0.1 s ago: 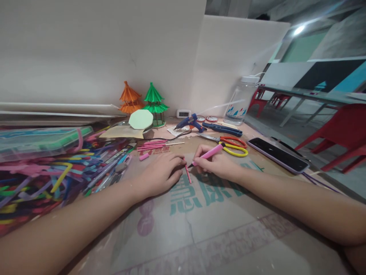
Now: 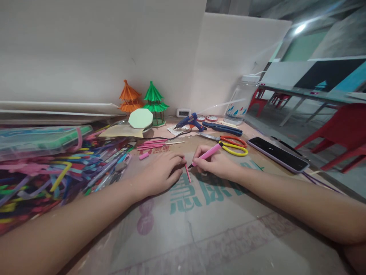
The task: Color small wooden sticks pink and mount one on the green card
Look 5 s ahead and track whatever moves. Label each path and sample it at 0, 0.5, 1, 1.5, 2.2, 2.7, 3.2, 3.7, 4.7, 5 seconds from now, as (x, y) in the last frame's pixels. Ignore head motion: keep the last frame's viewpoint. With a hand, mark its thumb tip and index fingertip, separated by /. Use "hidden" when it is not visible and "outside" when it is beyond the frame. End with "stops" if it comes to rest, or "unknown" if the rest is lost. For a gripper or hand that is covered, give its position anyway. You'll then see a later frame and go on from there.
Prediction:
right hand: (191, 163)/(196, 162) (190, 163)/(195, 163) (191, 162)/(195, 162) (191, 160)/(194, 163) (190, 162)/(194, 163) (191, 169)/(196, 169) (191, 164)/(195, 165) (193, 173)/(198, 173) (190, 161)/(195, 162) (190, 165)/(195, 165)

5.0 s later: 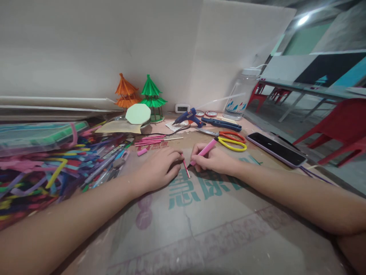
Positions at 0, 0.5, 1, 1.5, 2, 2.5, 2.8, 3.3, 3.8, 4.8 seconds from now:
right hand: (189, 160)/(194, 161) (188, 160)/(193, 161) (189, 157)/(192, 157) (189, 154)/(193, 157) (192, 163)/(195, 164) (190, 161)/(189, 163) (188, 162)/(193, 161) (190, 163)/(195, 164) (191, 167)/(196, 166) (190, 168)/(196, 167)

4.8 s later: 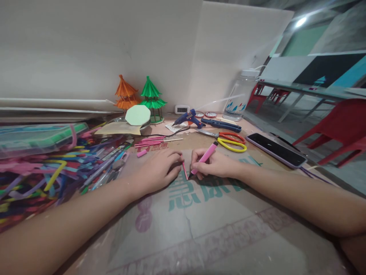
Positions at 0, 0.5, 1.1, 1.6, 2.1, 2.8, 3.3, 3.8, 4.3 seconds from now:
right hand: (190, 169)/(196, 168) (189, 164)/(188, 162) (190, 159)/(194, 161) (189, 165)/(193, 166) (189, 166)/(194, 166) (189, 167)/(193, 167) (189, 160)/(189, 159) (188, 161)/(192, 159) (188, 158)/(192, 157)

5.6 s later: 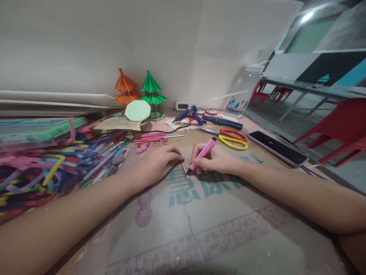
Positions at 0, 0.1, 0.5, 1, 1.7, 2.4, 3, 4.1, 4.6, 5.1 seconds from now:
right hand: (191, 165)/(195, 162) (192, 166)/(196, 163) (191, 162)/(193, 159) (190, 155)/(191, 155) (190, 161)/(193, 159) (191, 165)/(195, 164) (190, 163)/(195, 161) (191, 166)/(194, 165) (192, 166)/(195, 164) (191, 158)/(195, 159)

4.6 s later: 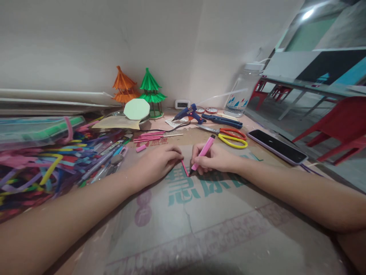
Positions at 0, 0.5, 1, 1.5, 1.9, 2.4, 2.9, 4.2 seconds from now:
right hand: (192, 164)/(195, 163) (190, 157)/(194, 157) (189, 153)/(191, 155) (189, 156)/(191, 157) (189, 159)/(192, 160) (190, 162)/(194, 163) (191, 163)/(194, 164) (187, 154)/(190, 156)

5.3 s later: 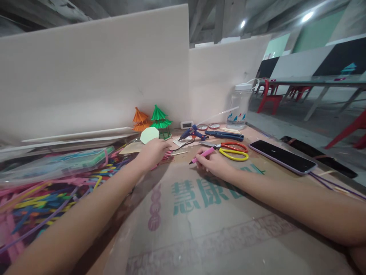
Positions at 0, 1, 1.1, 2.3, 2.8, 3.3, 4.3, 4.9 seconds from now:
small plain wooden stick: (179, 154) (183, 181) (184, 180) (192, 183) stops
left hand: (169, 148)/(170, 153) (180, 173)/(183, 174) (181, 178)/(183, 179) (187, 190)/(194, 186) stops
right hand: (193, 158)/(197, 160) (194, 157)/(194, 159) (193, 157)/(193, 160) (191, 160)/(193, 162) (192, 162)/(195, 164) (192, 163)/(196, 165) (193, 165)/(196, 167) (193, 161)/(196, 163)

